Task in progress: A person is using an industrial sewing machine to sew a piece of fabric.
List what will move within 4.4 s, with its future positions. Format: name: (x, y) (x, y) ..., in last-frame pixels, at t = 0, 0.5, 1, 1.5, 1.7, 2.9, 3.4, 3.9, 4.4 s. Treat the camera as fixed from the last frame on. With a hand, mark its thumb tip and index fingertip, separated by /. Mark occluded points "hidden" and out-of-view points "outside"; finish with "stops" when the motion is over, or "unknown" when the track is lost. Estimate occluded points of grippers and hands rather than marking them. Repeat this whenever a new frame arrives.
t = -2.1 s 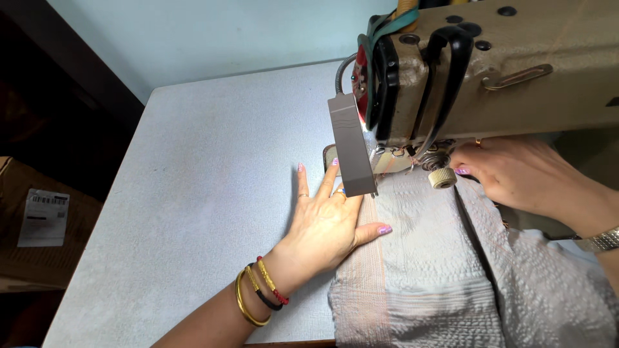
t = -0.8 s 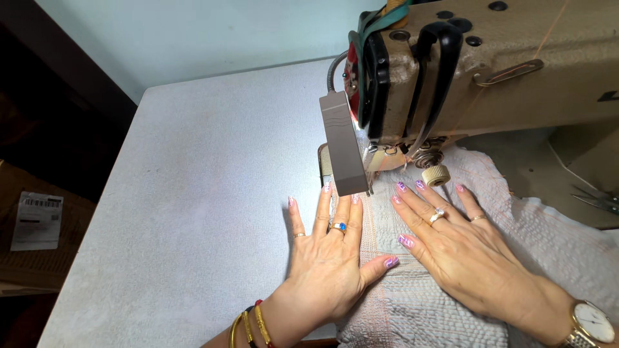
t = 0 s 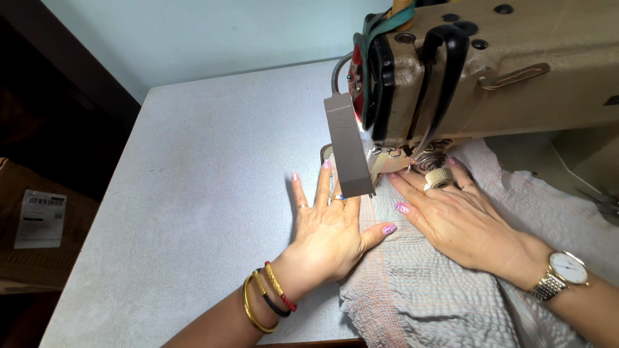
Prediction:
grey crinkled fabric piece with orange stitching: (474, 261) (467, 248) (474, 236) (476, 226) (477, 220) (465, 205) (470, 195) (471, 187) (471, 180)
left hand: (391, 228)/(361, 167) (384, 205)/(377, 155) (392, 230)/(374, 161) (397, 262)/(361, 180) (395, 251)/(362, 179) (384, 227)/(350, 214) (375, 231)/(360, 190) (375, 247)/(377, 236) (368, 236)/(367, 234)
right hand: (406, 210)/(391, 176) (402, 190)/(399, 176) (404, 188)/(396, 176) (402, 237)/(388, 196) (398, 226)/(386, 187) (465, 245)/(477, 194) (522, 199)/(490, 166) (403, 270)/(392, 225) (399, 268)/(388, 215)

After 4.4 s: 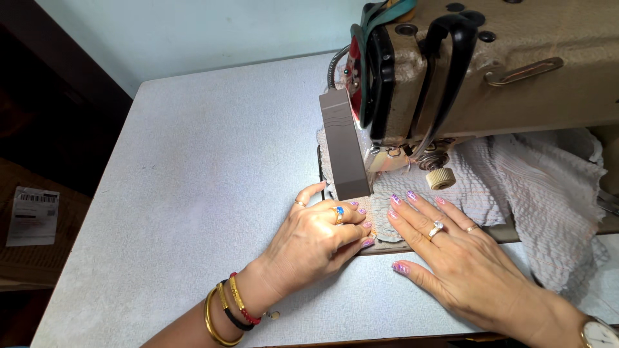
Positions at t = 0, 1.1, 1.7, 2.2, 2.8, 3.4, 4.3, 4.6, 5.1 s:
grey crinkled fabric piece with orange stitching: (474, 181) (480, 161) (479, 156) (241, 224) (255, 275) (250, 270) (253, 273) (252, 268) (257, 255)
left hand: (366, 238)/(365, 236) (354, 191)/(356, 188) (316, 134)/(318, 147) (332, 281)/(310, 286) (398, 316)/(378, 245) (394, 317)/(366, 235) (404, 302)/(354, 214) (400, 281)/(349, 201) (394, 247)/(346, 184)
right hand: (398, 270)/(387, 215) (395, 210)/(380, 171) (409, 207)/(397, 187) (396, 248)/(372, 214) (406, 248)/(383, 215) (404, 227)/(386, 204) (401, 227)/(381, 194) (403, 221)/(382, 190) (405, 231)/(388, 192)

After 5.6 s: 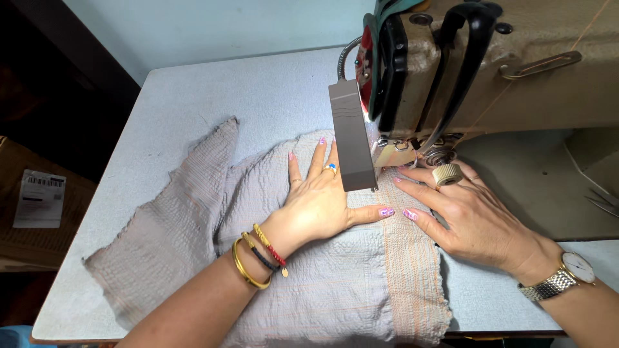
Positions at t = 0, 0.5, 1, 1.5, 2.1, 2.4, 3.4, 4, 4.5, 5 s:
grey crinkled fabric piece with orange stitching: (266, 232) (265, 221) (265, 226) (265, 223) (266, 204) (273, 186) (273, 159) (280, 131) (280, 124) (281, 107)
left hand: (391, 213)/(361, 143) (394, 232)/(348, 196) (412, 275)/(360, 196) (408, 260)/(357, 187) (405, 231)/(362, 151) (398, 207)/(390, 147) (398, 244)/(360, 164) (385, 212)/(375, 138) (369, 210)/(364, 128) (360, 187)/(367, 122)
right hand: (410, 213)/(395, 182) (409, 242)/(398, 216) (413, 240)/(404, 220) (411, 226)/(402, 207) (413, 218)/(395, 194) (414, 215)/(395, 193) (414, 225)/(395, 214) (412, 209)/(390, 185) (421, 206)/(391, 192) (423, 200)/(387, 177)

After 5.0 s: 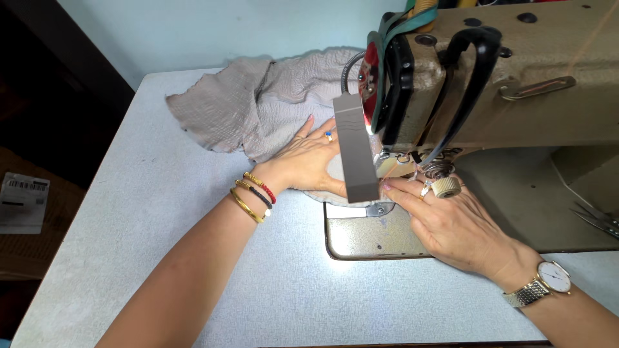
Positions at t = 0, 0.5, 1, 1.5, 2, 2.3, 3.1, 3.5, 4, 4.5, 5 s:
grey crinkled fabric piece with orange stitching: (280, 116) (283, 114) (213, 225) (328, 295) (453, 286) (463, 276) (465, 268) (468, 275) (475, 277) (476, 271) (472, 266)
left hand: (357, 197)/(365, 133) (334, 143)/(328, 109) (309, 230)/(272, 186) (343, 239)/(354, 208) (392, 273)/(375, 220) (393, 277)/(375, 215) (392, 243)/(356, 201) (391, 245)/(364, 182) (397, 263)/(366, 185) (392, 237)/(371, 167) (388, 214)/(381, 158)
right hand: (420, 211)/(385, 187) (415, 222)/(387, 206) (313, 345)/(298, 287) (452, 319)/(450, 330) (498, 236)/(498, 239) (495, 215)/(493, 214) (491, 164)/(480, 170) (420, 238)/(414, 196) (409, 251)/(400, 205) (405, 226)/(398, 186) (401, 201)/(395, 173)

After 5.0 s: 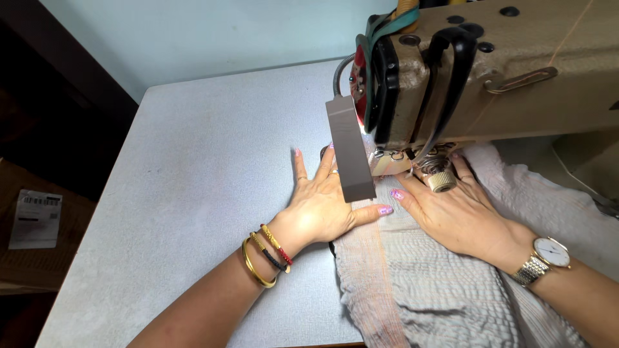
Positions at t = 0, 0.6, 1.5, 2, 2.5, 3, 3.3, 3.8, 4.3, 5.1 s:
grey crinkled fabric piece with orange stitching: (474, 256) (480, 242) (479, 224) (480, 212) (481, 205) (478, 203) (472, 202) (473, 190) (471, 178) (451, 169)
left hand: (388, 210)/(379, 155) (401, 256)/(364, 183) (396, 242)/(363, 166) (388, 219)/(380, 156) (367, 214)/(363, 162) (377, 240)/(363, 186) (373, 241)/(364, 187) (370, 229)/(367, 177) (374, 208)/(361, 155) (353, 128)/(348, 90)
right hand: (401, 196)/(393, 169) (394, 222)/(384, 186) (398, 214)/(386, 178) (393, 202)/(391, 186) (428, 200)/(405, 198) (400, 252)/(388, 223) (407, 254)/(389, 213) (408, 237)/(389, 199) (408, 213)/(386, 180) (419, 182)/(416, 182)

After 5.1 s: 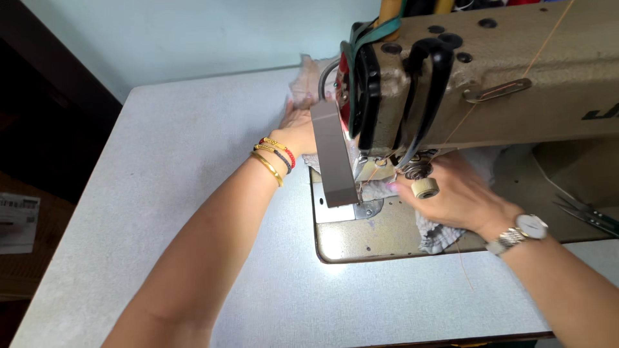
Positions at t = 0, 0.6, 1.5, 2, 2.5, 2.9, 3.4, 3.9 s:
grey crinkled fabric piece with orange stitching: (435, 174) (246, 210) (253, 271) (256, 277) (258, 269) (262, 254) (264, 243) (264, 229)
left hand: (340, 133)/(336, 95) (302, 290)/(269, 296) outside/(367, 264) (396, 332)/(342, 232) (394, 297)/(335, 205) (384, 269)/(335, 187) (375, 249)/(336, 160) (368, 229)/(324, 144)
right hand: (404, 187)/(401, 187) (392, 204)/(382, 201) (403, 203)/(377, 206) (416, 190)/(386, 190) (409, 204)/(394, 204) (400, 217)/(383, 196) (397, 216)/(376, 182) (397, 210)/(382, 181)

